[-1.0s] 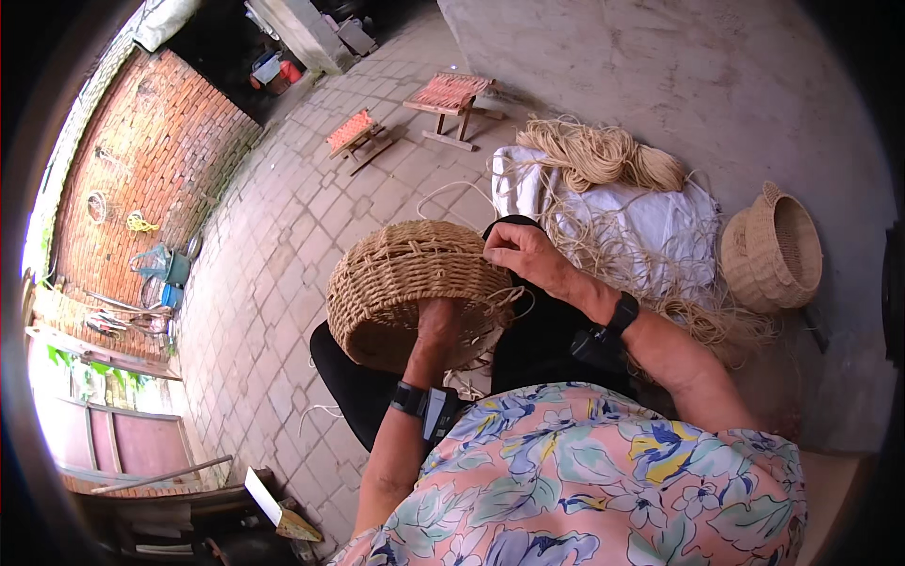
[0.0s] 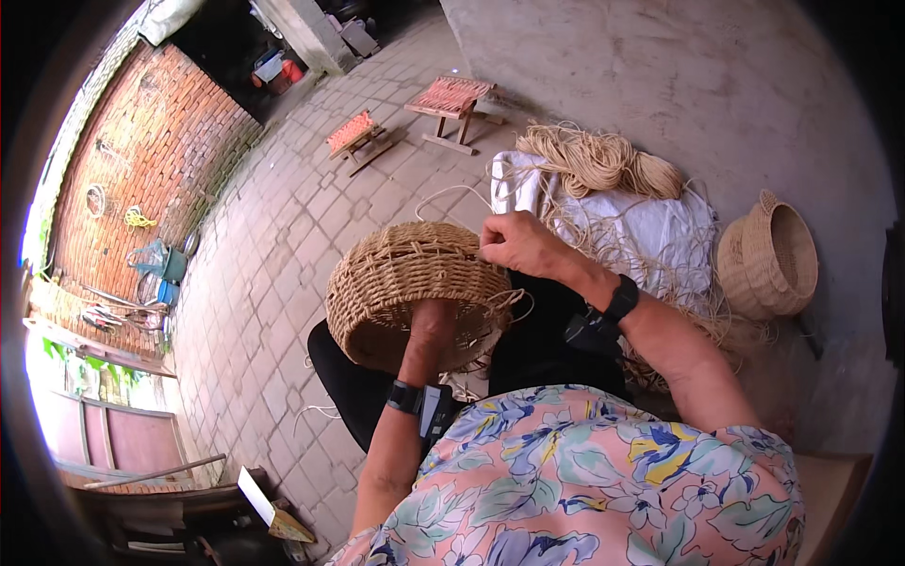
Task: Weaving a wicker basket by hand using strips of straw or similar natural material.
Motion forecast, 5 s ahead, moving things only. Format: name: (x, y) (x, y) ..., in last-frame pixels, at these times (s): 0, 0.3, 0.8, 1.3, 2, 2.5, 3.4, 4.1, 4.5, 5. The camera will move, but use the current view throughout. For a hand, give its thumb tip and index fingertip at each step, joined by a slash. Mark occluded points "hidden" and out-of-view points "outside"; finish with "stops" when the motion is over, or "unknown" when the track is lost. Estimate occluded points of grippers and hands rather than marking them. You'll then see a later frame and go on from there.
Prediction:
straw weaving strand: (482, 248) (490, 236) (487, 220) (481, 227) (498, 253) (495, 254) (506, 272) (443, 263) (432, 264) (466, 265)
left hand: (455, 290)/(455, 273) (457, 298)/(456, 278) (464, 286)/(465, 272) (463, 306)/(466, 280) (473, 312)/(474, 286) (469, 290)/(470, 279) (476, 306)/(475, 289) (432, 297)/(435, 280) (440, 300)/(439, 284) (447, 363)/(453, 361)
right hand: (484, 251)/(490, 246) (499, 261)/(512, 257) (493, 259)/(491, 250) (493, 258)/(488, 248) (504, 264)/(504, 261) (501, 270)/(503, 265) (510, 279)/(511, 270) (454, 260)/(451, 251) (449, 268)/(446, 261) (483, 271)/(484, 264)

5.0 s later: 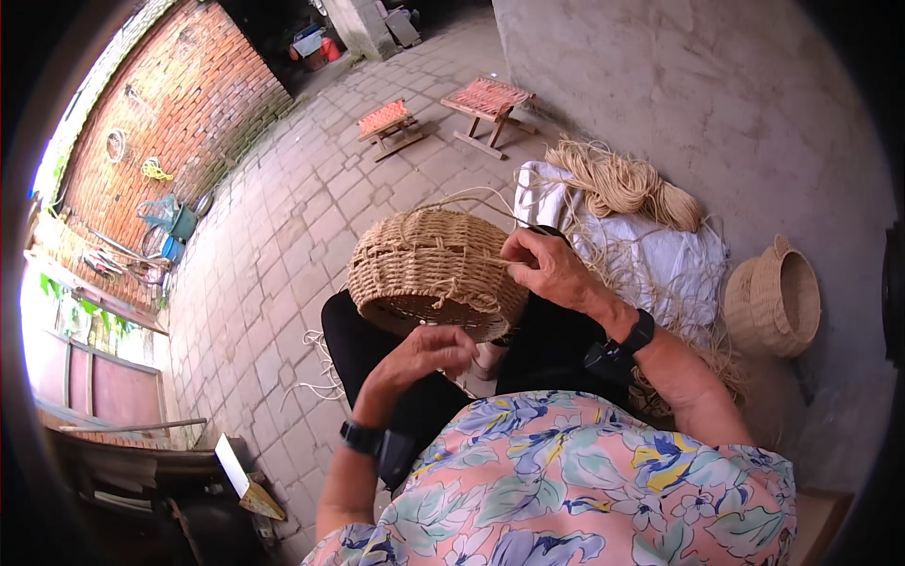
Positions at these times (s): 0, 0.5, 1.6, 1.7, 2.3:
straw weaving strand: (499, 260) (483, 259) (515, 282) (514, 281) (556, 276)
left hand: (468, 353)/(473, 352) outside (465, 542)/(511, 507) (459, 544)/(504, 510) (456, 322)/(466, 321)
right hand: (515, 269)/(516, 262) (504, 251)/(501, 255) (528, 271)/(525, 257) (526, 269)/(523, 256) (625, 283)/(627, 273)

